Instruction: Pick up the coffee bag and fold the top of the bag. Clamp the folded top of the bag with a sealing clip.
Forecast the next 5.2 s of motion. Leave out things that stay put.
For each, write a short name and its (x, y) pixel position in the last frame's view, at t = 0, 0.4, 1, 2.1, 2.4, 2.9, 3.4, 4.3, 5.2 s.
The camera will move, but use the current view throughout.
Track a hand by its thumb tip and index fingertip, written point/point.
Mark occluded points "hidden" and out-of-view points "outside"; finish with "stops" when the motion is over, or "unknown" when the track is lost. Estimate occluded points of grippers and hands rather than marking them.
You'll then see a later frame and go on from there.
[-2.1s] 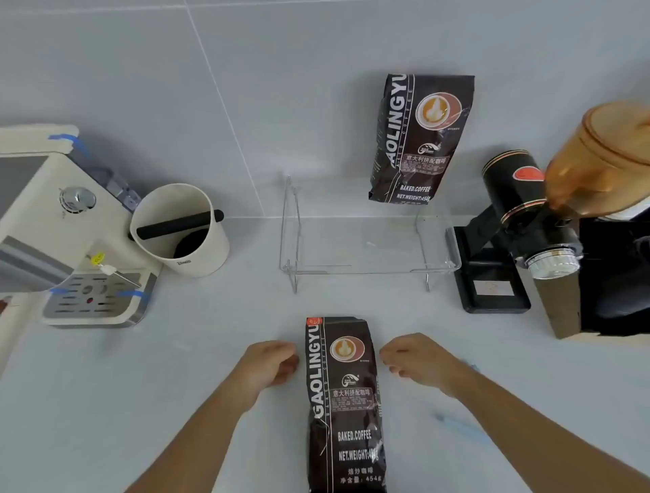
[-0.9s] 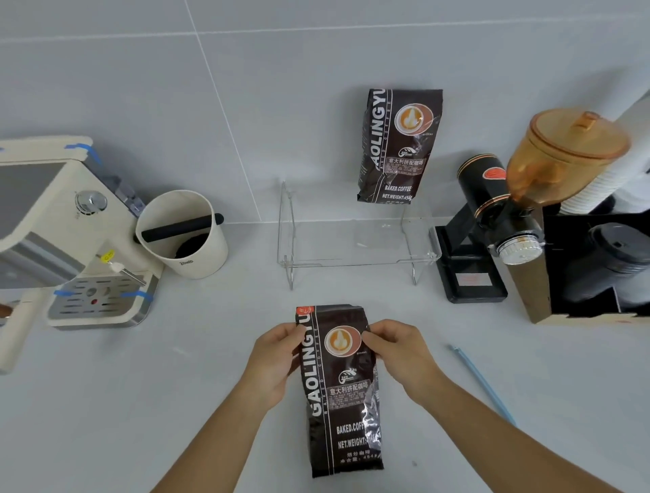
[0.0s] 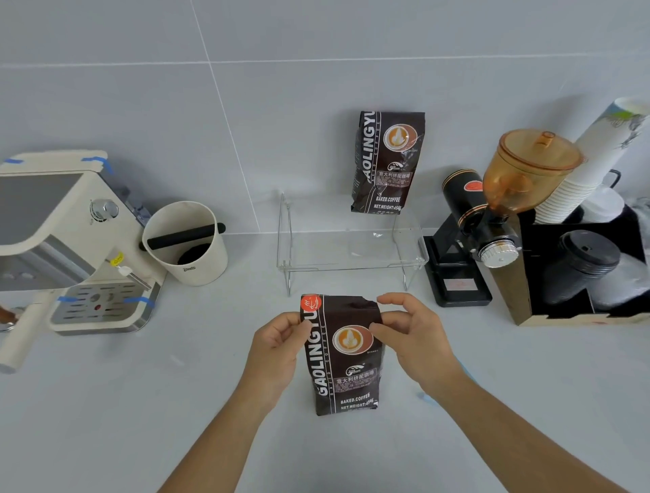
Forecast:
dark brown coffee bag: (344, 356) (344, 351) (344, 354) (347, 366) (345, 369) (345, 371) (345, 372) (357, 369) (358, 369)
left hand: (309, 325)/(317, 326) (313, 311)/(307, 296) (315, 315)/(311, 293) (321, 334)/(317, 311) (319, 338)/(318, 316) (318, 339)/(318, 321) (316, 336)/(319, 331) (330, 327)/(338, 333) (326, 329)/(335, 329)
right hand: (372, 326)/(375, 305) (370, 313)/(369, 288) (353, 304)/(345, 293) (348, 305)/(344, 304) (351, 339)/(338, 310) (349, 331)/(339, 317) (350, 332)/(345, 329) (363, 326)/(356, 321) (462, 374)/(460, 354)

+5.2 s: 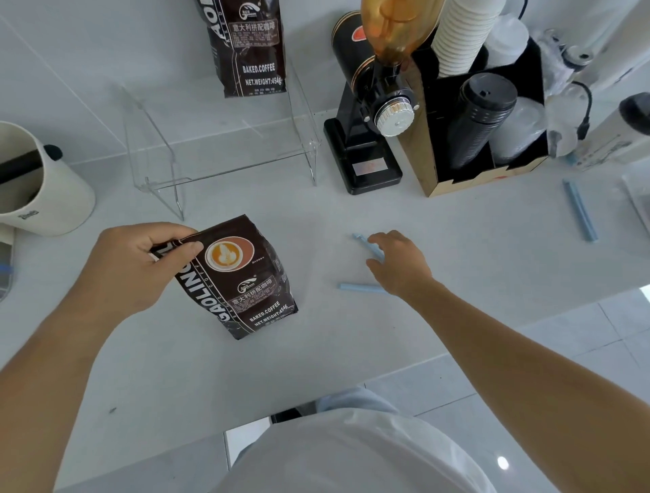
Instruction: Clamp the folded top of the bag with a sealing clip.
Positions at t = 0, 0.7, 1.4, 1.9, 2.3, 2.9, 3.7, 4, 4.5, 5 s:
dark brown coffee bag: (239, 280) (236, 280) (231, 288) (222, 290) (225, 290) (223, 288) (224, 289) (226, 290) (222, 291) (219, 292)
light blue sealing clip: (376, 254) (370, 244) (272, 197) (216, 242) (189, 241) (175, 247) (177, 244) (176, 251) (169, 249) (168, 251)
left hand: (195, 246)/(204, 243) (196, 249)/(203, 245) (196, 248)/(206, 243) (175, 261)/(177, 249) (177, 259)/(128, 199) (175, 259)/(167, 257) (176, 267)/(160, 235) (167, 266)/(164, 237) (178, 281)/(163, 239) (161, 275)/(153, 253)
right hand: (372, 256)/(371, 238) (382, 248)/(378, 251) (284, 185)/(277, 177) (229, 202)/(223, 198) (222, 210)/(212, 211) (224, 212)/(211, 215) (248, 237)/(240, 221) (241, 241)/(234, 219) (235, 242)/(229, 226) (237, 239)/(228, 228)

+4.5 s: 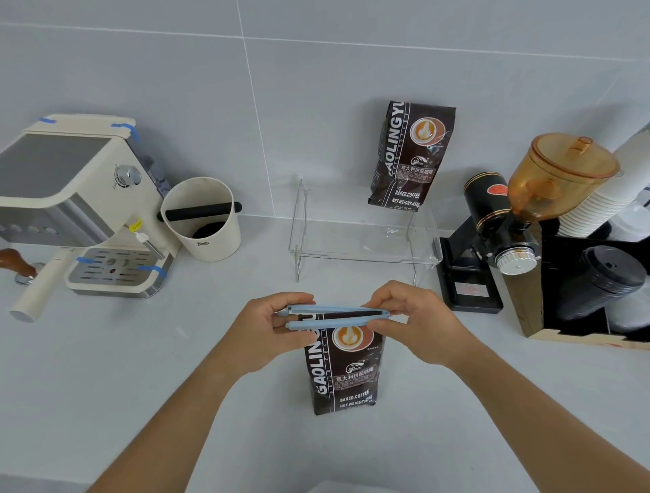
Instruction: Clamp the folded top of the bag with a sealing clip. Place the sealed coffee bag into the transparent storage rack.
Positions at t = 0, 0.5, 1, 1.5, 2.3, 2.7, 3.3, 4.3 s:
light blue sealing clip: (334, 316) (334, 318) (334, 319) (338, 323) (346, 322) (342, 323) (335, 319) (346, 304)
left hand: (311, 339)/(314, 302) (300, 329)/(305, 310) (298, 326)/(300, 312) (300, 328)/(304, 313) (340, 322)/(339, 320) (330, 329)/(334, 318) (327, 393)/(317, 339) (335, 387)/(324, 323)
right hand: (368, 325)/(372, 312) (369, 322)/(369, 312) (368, 321)/(362, 304) (372, 327)/(367, 312) (365, 324)/(364, 317) (367, 331)/(364, 316) (367, 359)/(364, 318) (370, 369)/(375, 333)

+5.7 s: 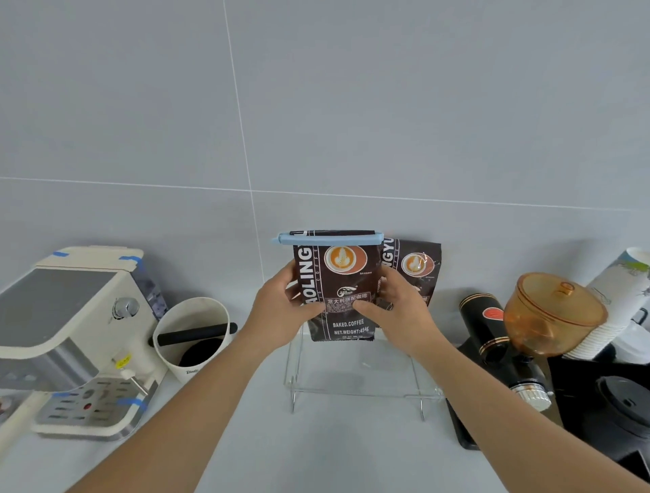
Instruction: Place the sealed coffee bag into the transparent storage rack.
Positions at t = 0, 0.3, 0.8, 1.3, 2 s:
dark brown coffee bag: (339, 287) (334, 283) (331, 281) (332, 275) (331, 274)
left hand: (322, 308)/(313, 265) (319, 291)/(311, 255) (317, 285)/(309, 261) (319, 288)/(316, 267) (316, 289)/(314, 278)
right hand: (355, 305)/(367, 268) (348, 295)/(354, 266) (344, 291)/(356, 268) (341, 293)/(352, 260) (347, 291)/(342, 271)

